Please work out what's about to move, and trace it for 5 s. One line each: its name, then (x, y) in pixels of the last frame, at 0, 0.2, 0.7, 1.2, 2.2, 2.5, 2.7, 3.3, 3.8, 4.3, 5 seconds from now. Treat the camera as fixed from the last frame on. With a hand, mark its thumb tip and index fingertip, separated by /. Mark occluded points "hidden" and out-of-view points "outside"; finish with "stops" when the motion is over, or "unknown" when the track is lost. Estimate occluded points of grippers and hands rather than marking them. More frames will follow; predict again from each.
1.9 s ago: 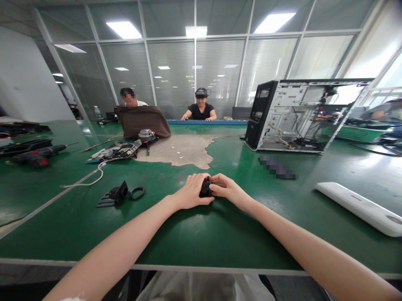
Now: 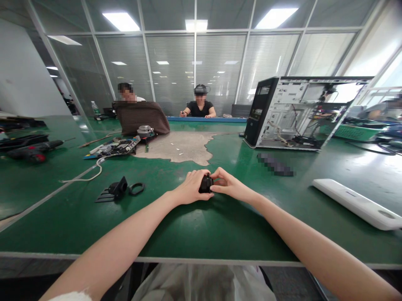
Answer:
right hand: (213, 188)/(214, 181) (211, 181)/(213, 179) (212, 181)/(214, 180) (211, 185)/(213, 179) (210, 180)/(211, 179) (211, 185)/(212, 181) stops

